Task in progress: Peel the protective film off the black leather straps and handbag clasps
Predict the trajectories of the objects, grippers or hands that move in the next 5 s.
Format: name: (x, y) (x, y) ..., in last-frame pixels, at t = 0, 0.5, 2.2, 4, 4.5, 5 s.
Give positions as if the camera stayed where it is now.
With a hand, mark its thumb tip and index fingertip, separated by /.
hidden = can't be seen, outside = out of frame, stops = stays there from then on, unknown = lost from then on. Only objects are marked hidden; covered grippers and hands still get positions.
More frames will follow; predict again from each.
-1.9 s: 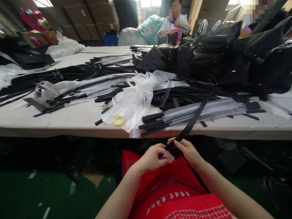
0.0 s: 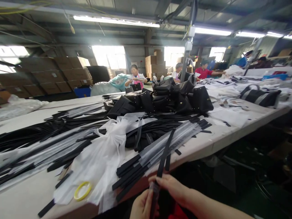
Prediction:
black leather strap: (161, 170) (162, 180) (188, 141) (175, 145) (175, 145) hidden
translucent plastic sleeve: (154, 193) (158, 194) (180, 149) (175, 145) (175, 145) hidden
translucent plastic sleeve: hidden hidden hidden hidden (137, 120) (184, 171)
left hand: (153, 192)/(157, 202) (155, 189)/(159, 201) (138, 196)/(136, 209) (139, 139)/(137, 134) (139, 123)/(138, 122) (164, 184)/(164, 186)
right hand: (159, 174)/(154, 175) (161, 175)/(157, 174) (205, 122)/(203, 124) unknown

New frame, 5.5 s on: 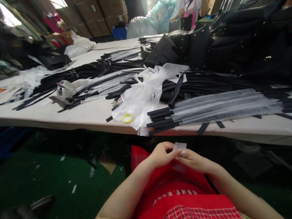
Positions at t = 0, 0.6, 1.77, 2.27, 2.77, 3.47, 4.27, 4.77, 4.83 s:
translucent plastic sleeve: (180, 150) (174, 149) (164, 146) (196, 162) (189, 163) (181, 164) (172, 155) (179, 154) (180, 153)
black leather strap: hidden hidden (194, 82) (222, 112) (186, 130) (211, 127) (210, 138) (206, 134) (205, 131)
left hand: (178, 152)/(177, 150) (177, 144)/(173, 147) (167, 147)/(163, 151) (192, 161)/(195, 160) unknown
right hand: (174, 155)/(172, 162) (173, 156)/(172, 159) (187, 85)/(184, 84) (225, 127)/(217, 115) (193, 151)/(183, 141) (200, 131)/(193, 131) (195, 145)/(188, 143) (205, 130)/(192, 128) (196, 135)/(186, 133)

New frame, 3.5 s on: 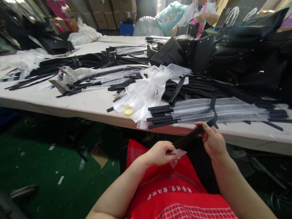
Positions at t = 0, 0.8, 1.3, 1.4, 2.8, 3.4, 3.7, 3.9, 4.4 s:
translucent plastic sleeve: (177, 156) (169, 148) (176, 146) (177, 145) (176, 135) (175, 133) (175, 133) (194, 131) (216, 133)
black leather strap: (208, 124) (206, 133) (203, 129) (202, 127) (189, 123) (185, 125) (184, 126) (199, 129) (227, 129)
left hand: (180, 160)/(177, 161) (172, 153)/(170, 152) (177, 147)/(176, 153) (177, 144)/(176, 152) (185, 135)/(180, 142) (182, 135)/(178, 142) (183, 135)/(179, 138) (175, 134)/(178, 153) (163, 147)/(158, 152)
right hand: (197, 127)/(190, 128) (192, 138)/(185, 137) (202, 126)/(190, 124) (194, 130)/(184, 128) (194, 115)/(184, 114) (185, 125)/(177, 125) (184, 126)/(175, 128) (225, 108)/(218, 113) (291, 111)/outside

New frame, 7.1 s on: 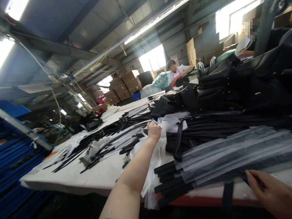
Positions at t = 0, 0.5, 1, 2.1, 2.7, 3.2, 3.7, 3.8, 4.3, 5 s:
translucent plastic sleeve: (157, 126) (187, 180) outside outside outside outside outside outside outside outside
black leather strap: hidden hidden hidden hidden (203, 131) (217, 135) outside outside outside outside
left hand: (162, 128)/(160, 131) (180, 178)/(180, 180) outside outside outside outside outside outside outside outside

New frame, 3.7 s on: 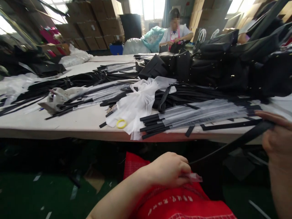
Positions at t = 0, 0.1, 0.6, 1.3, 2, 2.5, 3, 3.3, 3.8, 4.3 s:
translucent plastic sleeve: (193, 178) (189, 175) (179, 167) (171, 160) (180, 162) (178, 159) (175, 156) (181, 147) (180, 148) (177, 147)
black leather strap: (242, 140) (242, 135) (207, 144) (219, 149) (204, 146) (199, 143) (204, 141) (195, 137) (193, 139) (186, 144)
left hand: (193, 182)/(184, 183) (188, 183)/(180, 182) (184, 179)/(181, 178) (173, 168)/(171, 167) (183, 167)/(179, 170) (185, 158)/(184, 164) (184, 156)/(182, 162) (189, 149)/(186, 159) (189, 150)/(185, 155) (185, 147)/(182, 144)

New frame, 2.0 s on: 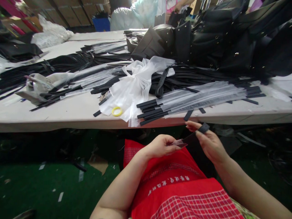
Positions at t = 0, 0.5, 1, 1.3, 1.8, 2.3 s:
translucent plastic sleeve: (178, 144) (176, 141) (174, 139) (180, 130) (179, 131) (175, 131)
black leather strap: (203, 128) (198, 126) (203, 123) (194, 120) (193, 122) (185, 128)
left hand: (182, 148)/(177, 151) (184, 141)/(182, 146) (183, 139)/(180, 144) (189, 132)/(185, 141) (189, 133)/(184, 138) (185, 130)/(181, 127)
right hand: (198, 130)/(190, 123) (196, 126)/(188, 119) (213, 111)/(200, 107) (191, 119)/(180, 116) (204, 108)/(189, 108) (179, 129)/(174, 125)

